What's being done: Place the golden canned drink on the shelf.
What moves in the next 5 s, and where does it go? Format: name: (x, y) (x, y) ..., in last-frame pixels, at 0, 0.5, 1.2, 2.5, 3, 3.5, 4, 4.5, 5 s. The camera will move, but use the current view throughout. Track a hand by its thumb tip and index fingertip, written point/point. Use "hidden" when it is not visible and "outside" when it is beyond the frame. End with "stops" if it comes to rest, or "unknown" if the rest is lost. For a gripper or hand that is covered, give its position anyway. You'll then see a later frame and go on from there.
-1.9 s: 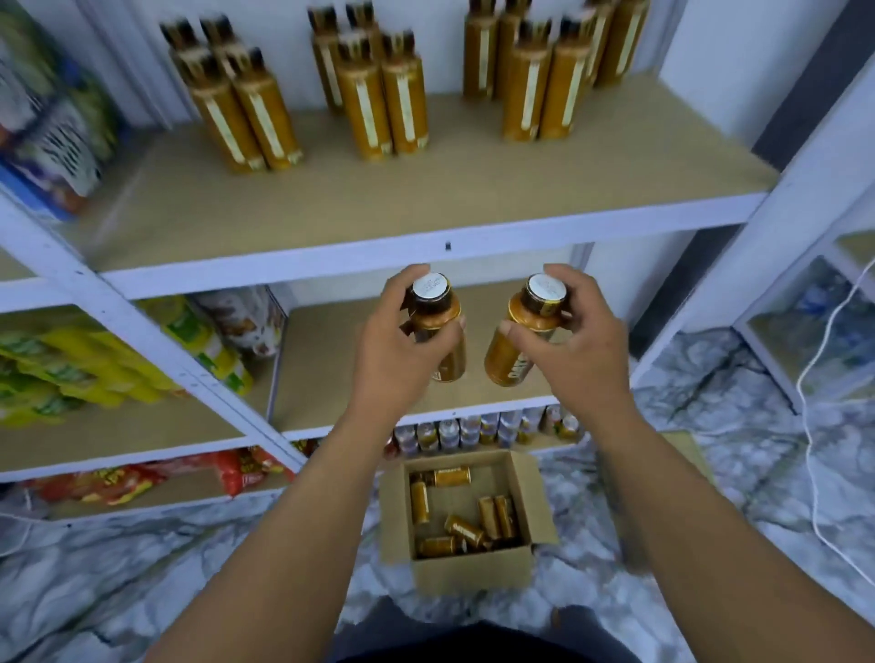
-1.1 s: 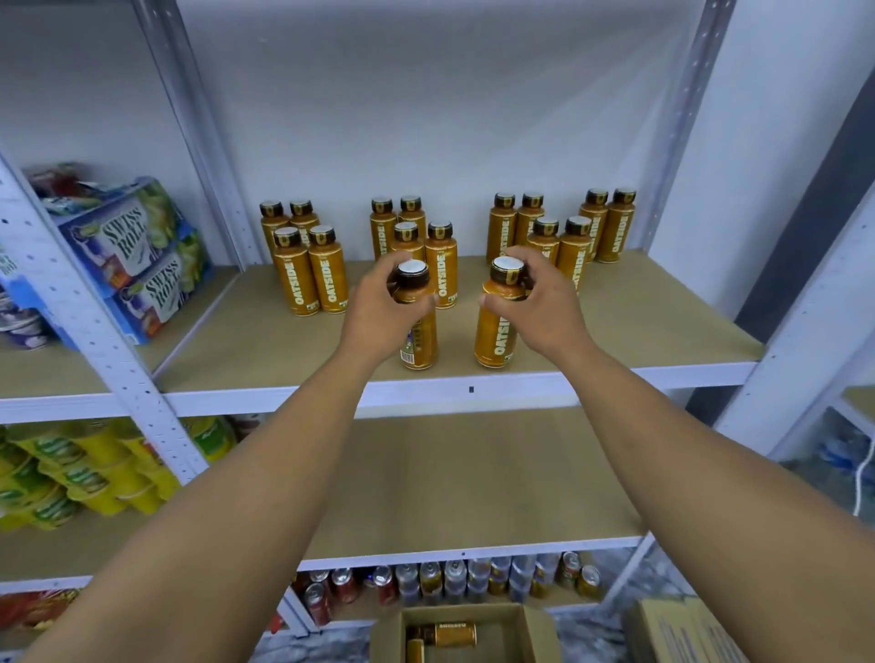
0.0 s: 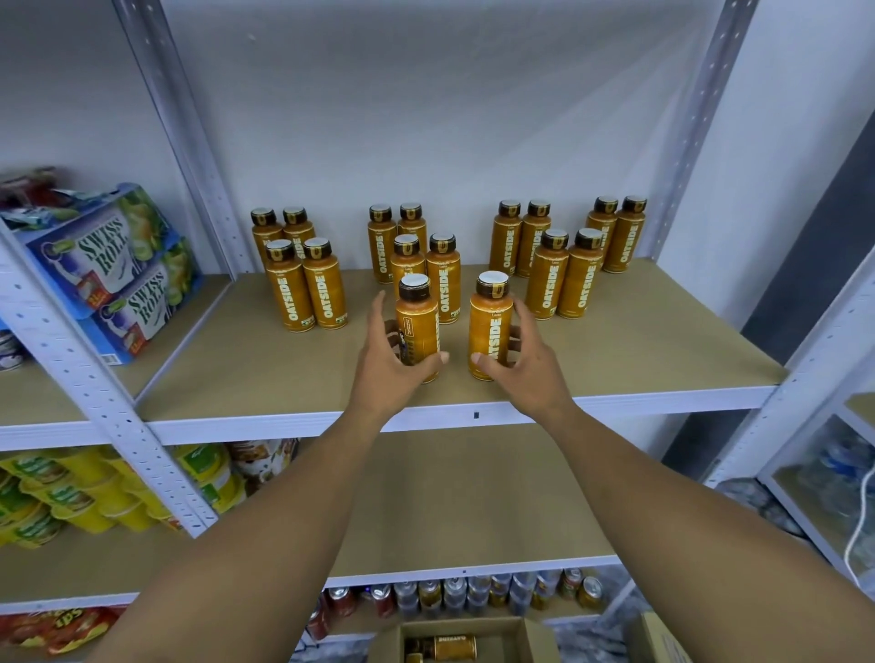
golden Oatside bottle: (418, 328) (419, 324) (435, 329) (520, 329) (635, 327) (654, 311) (654, 292) (652, 275) (651, 268)
golden Oatside bottle: (489, 327) (484, 322) (476, 328) (561, 329) (681, 328) (696, 314) (698, 293) (692, 273) (691, 266)
left hand: (447, 354)/(383, 293) (441, 355)/(378, 295) (445, 364)/(399, 298) (530, 323)/(512, 270) (650, 318)/(632, 264) (668, 303)/(657, 254) (669, 284)/(651, 240) (665, 270)/(648, 228) (664, 263)/(648, 221)
right hand: (473, 353)/(512, 295) (467, 356)/(512, 296) (468, 360)/(498, 308) (554, 318)/(565, 270) (678, 313)/(687, 271) (694, 300)/(708, 259) (698, 281)/(709, 242) (689, 262)/(699, 231) (686, 251)/(695, 225)

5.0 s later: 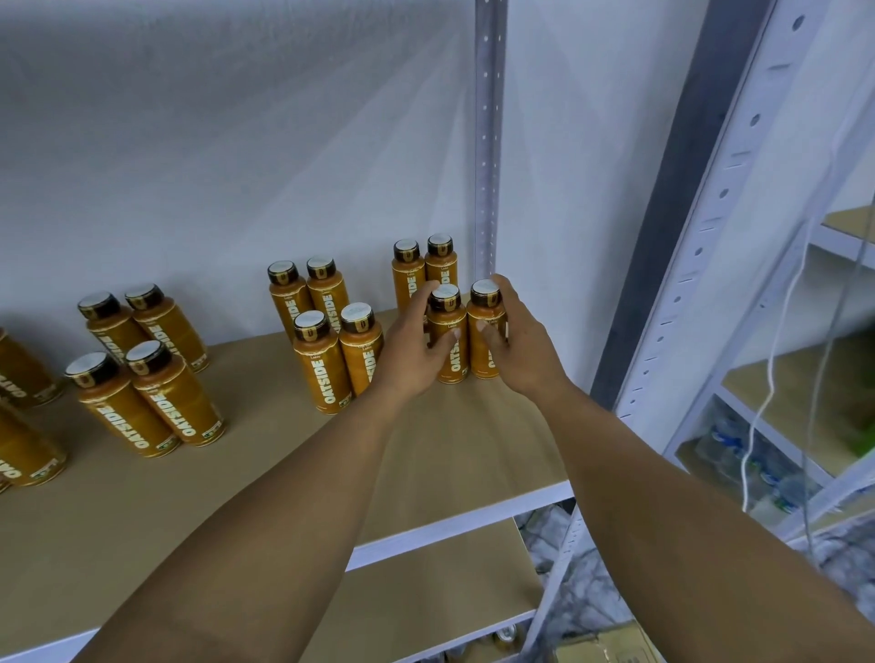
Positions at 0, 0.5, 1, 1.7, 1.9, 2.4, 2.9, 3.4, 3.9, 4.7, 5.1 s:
left hand: (459, 329)/(435, 278) (458, 329)/(435, 278) (459, 329)/(435, 278) (462, 330)/(434, 274) (467, 345)/(419, 281) (424, 436)/(413, 405) (349, 570)/(346, 540) outside outside outside outside
right hand: (476, 316)/(486, 279) (478, 320)/(493, 277) (480, 319)/(493, 277) (480, 319)/(502, 271) (479, 327)/(512, 280) (464, 432)/(471, 401) (422, 566)/(420, 529) outside outside outside outside

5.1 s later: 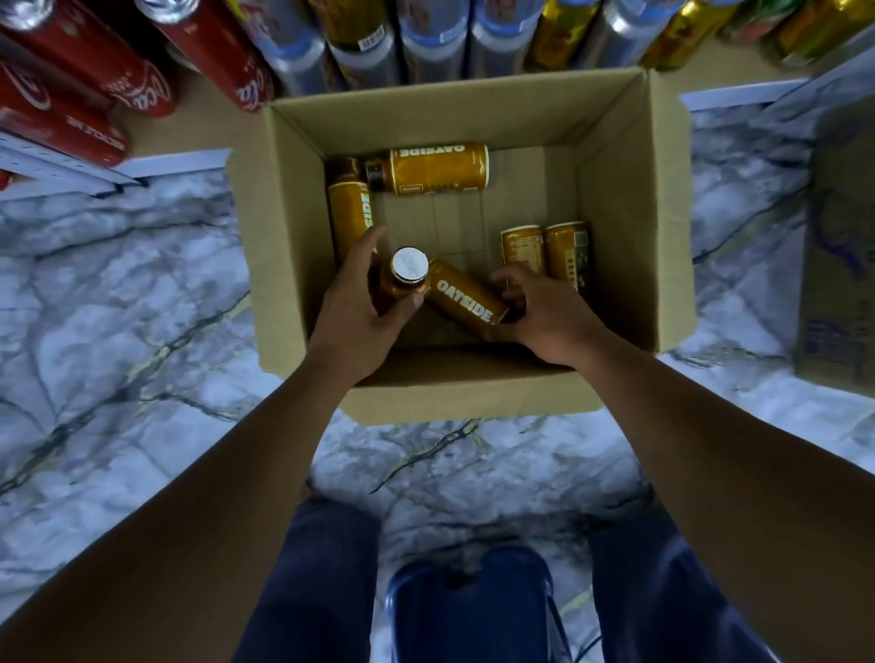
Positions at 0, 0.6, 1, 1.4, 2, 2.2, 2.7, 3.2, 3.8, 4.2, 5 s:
golden Oatside bottle: (401, 283) (390, 230) (385, 127) hidden hidden hidden hidden hidden hidden hidden hidden
golden Oatside bottle: (468, 299) (495, 220) (558, 181) hidden hidden hidden hidden hidden hidden hidden hidden
left hand: (422, 296)/(384, 224) (411, 232)/(375, 168) (427, 153)/(376, 70) unknown
right hand: (486, 335)/(491, 273) (494, 230)/(534, 174) (533, 194)/(585, 143) unknown

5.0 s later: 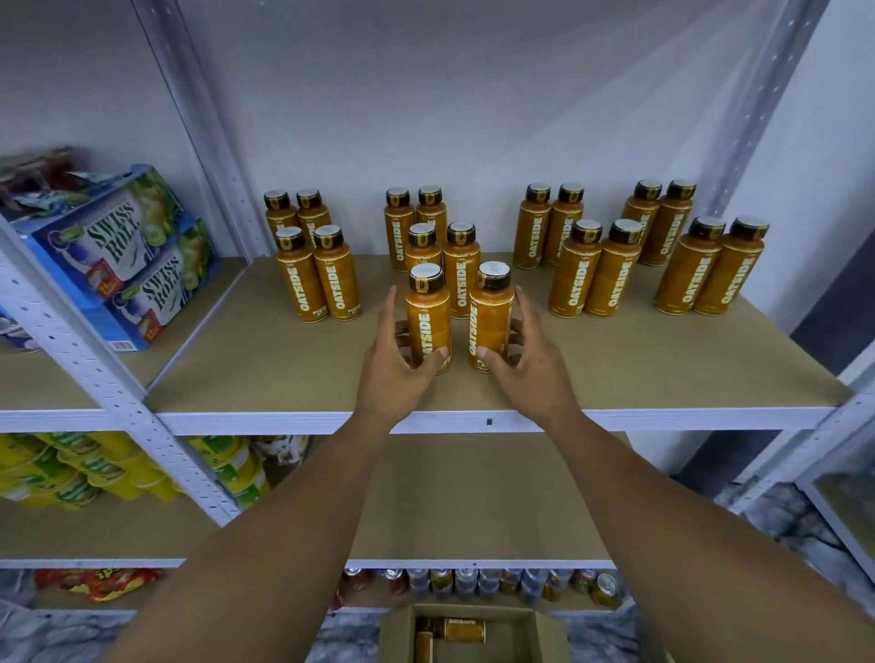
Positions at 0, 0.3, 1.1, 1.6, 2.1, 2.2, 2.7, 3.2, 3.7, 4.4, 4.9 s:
golden Oatside bottle: (429, 319) (430, 320) (440, 322) (439, 320) (439, 322) (440, 322) (439, 323) (439, 324) (439, 326) (344, 341) (273, 343)
golden Oatside bottle: (491, 317) (492, 318) (484, 319) (484, 320) (483, 323) (484, 322) (485, 323) (484, 324) (485, 324) (388, 339) (320, 339)
left hand: (448, 350)/(390, 288) (445, 355)/(389, 291) (458, 358)/(406, 290) (455, 359)/(405, 291) (456, 361)/(406, 291) (457, 360)/(407, 290) (458, 359)/(404, 291) (452, 327)/(417, 258) (449, 321)/(428, 258) (349, 335)/(332, 275) (277, 337)/(259, 274)
right hand: (477, 349)/(519, 287) (474, 346)/(518, 287) (472, 352)/(506, 289) (471, 353)/(507, 291) (471, 355)/(508, 292) (471, 356)/(508, 292) (473, 356)/(507, 293) (468, 317)/(508, 251) (472, 316)/(489, 259) (375, 330)/(393, 270) (302, 330)/(321, 272)

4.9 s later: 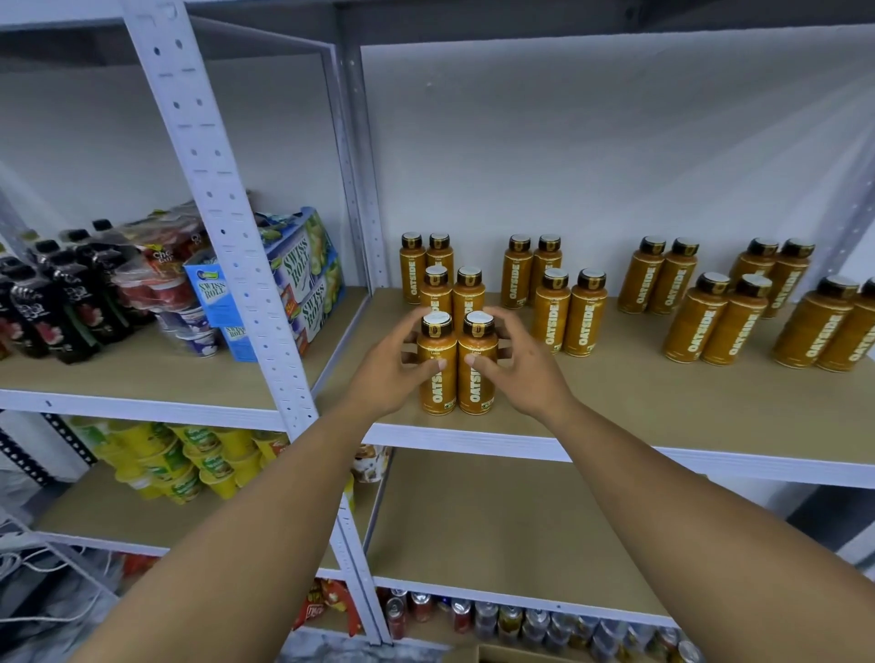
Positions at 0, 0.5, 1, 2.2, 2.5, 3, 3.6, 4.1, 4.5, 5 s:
left hand: (444, 360)/(431, 305) (434, 359)/(421, 303) (434, 358)/(421, 304) (441, 430)/(412, 389) (490, 497)/(478, 464) (550, 633)/(547, 617) outside outside outside outside
right hand: (467, 356)/(484, 307) (453, 354)/(473, 303) (454, 354)/(474, 303) (479, 431)/(496, 391) (519, 488)/(516, 468) (618, 632)/(614, 627) outside outside outside outside

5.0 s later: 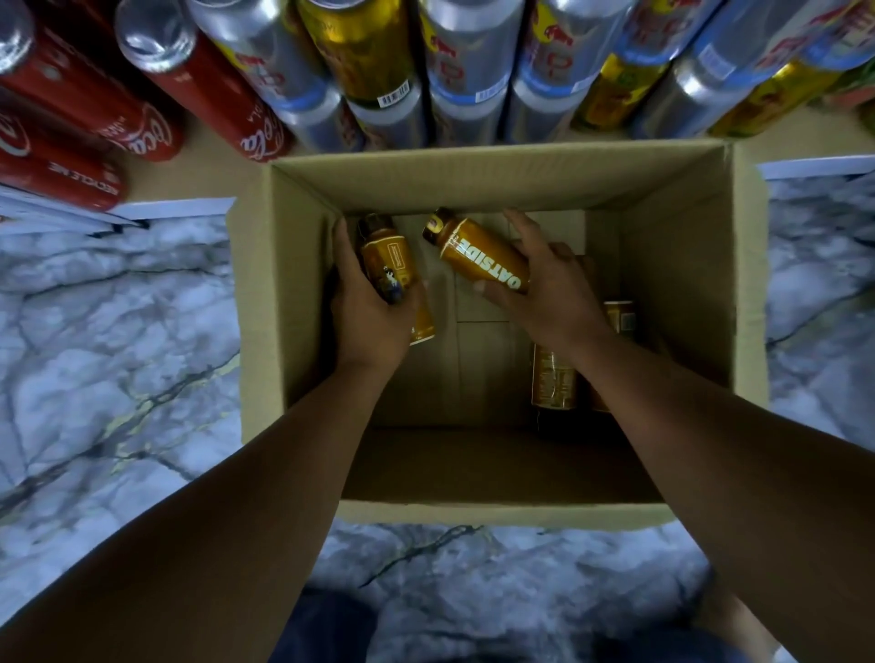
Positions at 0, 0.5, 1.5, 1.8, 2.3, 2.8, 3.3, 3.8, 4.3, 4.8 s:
golden Oatside bottle: (395, 278) (415, 268) hidden hidden hidden hidden hidden hidden hidden hidden
golden Oatside bottle: (480, 252) (561, 258) hidden hidden hidden hidden hidden hidden hidden hidden
left hand: (426, 283)/(334, 223) (451, 306)/(367, 151) unknown
right hand: (474, 282)/(511, 202) (529, 314)/(588, 157) unknown

